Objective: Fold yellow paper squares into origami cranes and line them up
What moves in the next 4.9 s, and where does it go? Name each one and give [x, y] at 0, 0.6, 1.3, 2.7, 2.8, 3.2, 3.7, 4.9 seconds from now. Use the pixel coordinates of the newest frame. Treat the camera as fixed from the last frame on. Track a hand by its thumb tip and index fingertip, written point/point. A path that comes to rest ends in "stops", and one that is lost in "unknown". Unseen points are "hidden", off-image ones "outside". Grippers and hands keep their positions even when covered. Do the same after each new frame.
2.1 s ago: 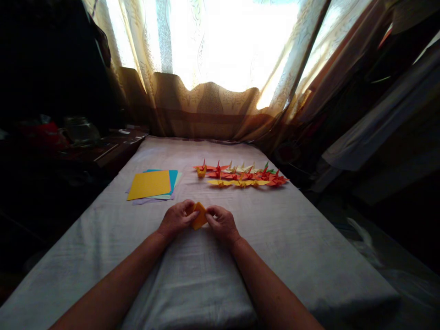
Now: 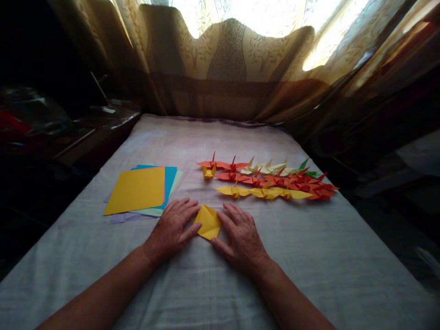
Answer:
left hand: [197, 224]/[200, 209] [197, 227]/[204, 224] [203, 233]/[210, 233] [205, 226]/[207, 226] [204, 225]/[205, 227] [202, 224]/[200, 227] [199, 217]/[198, 220] [193, 210]/[193, 215]
right hand: [213, 237]/[217, 213] [215, 237]/[215, 218] [219, 230]/[216, 226] [227, 223]/[220, 217] [226, 224]/[218, 215] [219, 235]/[214, 233] [220, 229]/[217, 229] [214, 211]/[216, 202]

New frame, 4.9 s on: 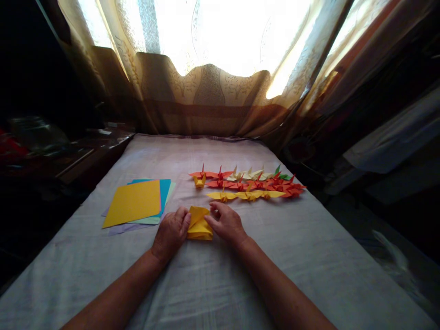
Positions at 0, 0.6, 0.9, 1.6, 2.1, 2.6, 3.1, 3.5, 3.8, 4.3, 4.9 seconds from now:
partly folded yellow origami paper: [199, 224] [198, 226] [195, 229] [192, 232] [192, 236] [192, 232] [188, 229] stops
left hand: [188, 215]/[188, 220] [189, 215]/[190, 214] [191, 212]/[190, 217] [189, 212]/[191, 213] [191, 214]/[191, 215] [190, 223]/[189, 205] [174, 226]/[177, 221] [186, 232]/[181, 222] [185, 230]/[183, 220] [184, 229]/[182, 217] [178, 222]/[182, 219]
right hand: [207, 215]/[209, 207] [203, 212]/[202, 214] [200, 214]/[198, 216] [198, 219]/[194, 217] [197, 220]/[196, 223] [198, 220]/[197, 223] [198, 220]/[198, 223] [195, 219]/[200, 225] [188, 220]/[199, 222] [185, 224]/[198, 221] [187, 218]/[198, 220]

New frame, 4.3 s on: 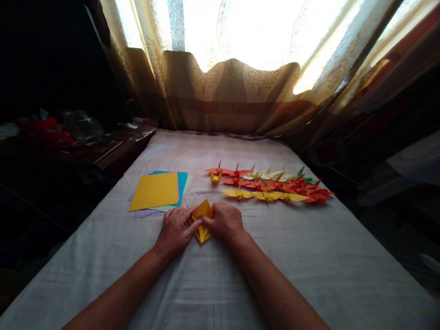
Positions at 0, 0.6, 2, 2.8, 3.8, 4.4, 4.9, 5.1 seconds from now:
partly folded yellow origami paper: [203, 222] [202, 222] [205, 225] [206, 226] [210, 227] [213, 224] stops
left hand: [199, 220]/[198, 209] [194, 212]/[198, 210] [200, 216]/[197, 216] [201, 213]/[202, 215] [202, 220]/[204, 212] [198, 242]/[216, 234] [203, 262]/[215, 239] [200, 264]/[213, 240]
right hand: [200, 215]/[213, 214] [202, 210]/[213, 213] [211, 213]/[210, 217] [208, 205]/[209, 211] [215, 199]/[213, 206] [216, 201]/[216, 205] [217, 200]/[219, 200] [218, 198]/[218, 201]

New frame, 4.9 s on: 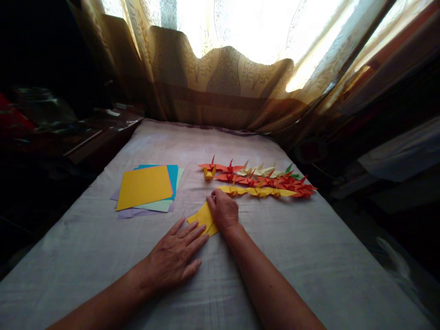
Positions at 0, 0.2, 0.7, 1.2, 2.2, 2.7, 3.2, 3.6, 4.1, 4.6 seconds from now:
partly folded yellow origami paper: [205, 221] [205, 222] [200, 216] [199, 218] [204, 217] [213, 219] [206, 232] [204, 225] stops
left hand: [197, 262]/[209, 238] [194, 265]/[207, 239] [198, 266]/[208, 238] [201, 262]/[208, 238] [192, 232]/[194, 237] [202, 224]/[205, 220] [195, 235]/[204, 228] [199, 244]/[205, 239] [198, 234]/[195, 236] [195, 225]/[195, 224]
right hand: [210, 197]/[212, 197] [211, 195]/[211, 198] [203, 240]/[198, 221] [203, 219]/[203, 202] [227, 234]/[219, 229] [227, 227]/[234, 201] [212, 221]/[208, 196] [214, 236]/[205, 228] [213, 235]/[209, 236] [217, 220]/[214, 222]

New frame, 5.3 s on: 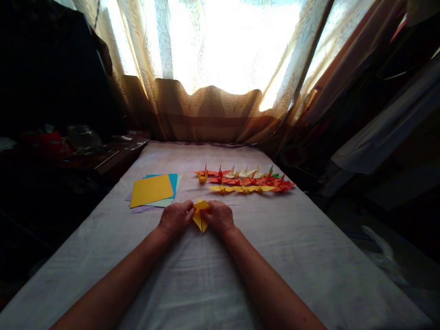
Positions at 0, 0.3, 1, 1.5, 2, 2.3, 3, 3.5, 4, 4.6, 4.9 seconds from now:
left hand: [193, 209]/[192, 211] [193, 206]/[193, 215] [193, 211]/[196, 212] [198, 209]/[196, 213] [197, 210]/[194, 214] [197, 212]/[194, 215] [198, 207]/[195, 215] stops
right hand: [203, 209]/[205, 210] [205, 206]/[206, 210] [200, 209]/[205, 204] [206, 204]/[205, 210] [201, 205]/[203, 203] [202, 204]/[202, 204] [212, 206]/[211, 210] [209, 206]/[207, 212] [209, 206]/[207, 212] [207, 211]/[209, 215] [209, 206]/[207, 213]

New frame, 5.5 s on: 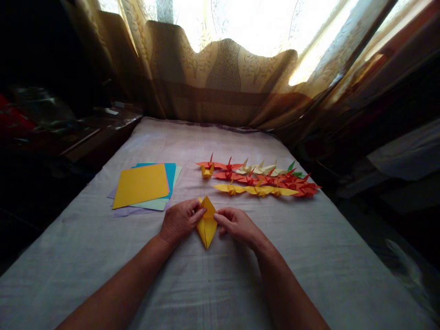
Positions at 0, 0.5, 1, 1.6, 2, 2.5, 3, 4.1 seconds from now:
left hand: [201, 210]/[199, 215] [201, 210]/[198, 216] [200, 209]/[200, 213] [202, 209]/[200, 215] [200, 209]/[196, 215] [199, 207]/[196, 213] [197, 208]/[201, 197] [199, 216]/[206, 207]
right hand: [212, 217]/[210, 222] [213, 216]/[215, 219] [216, 209]/[214, 212] [209, 214]/[211, 217] [209, 220]/[212, 216] [211, 222]/[213, 225] [206, 224]/[210, 227] [203, 245]/[197, 233]

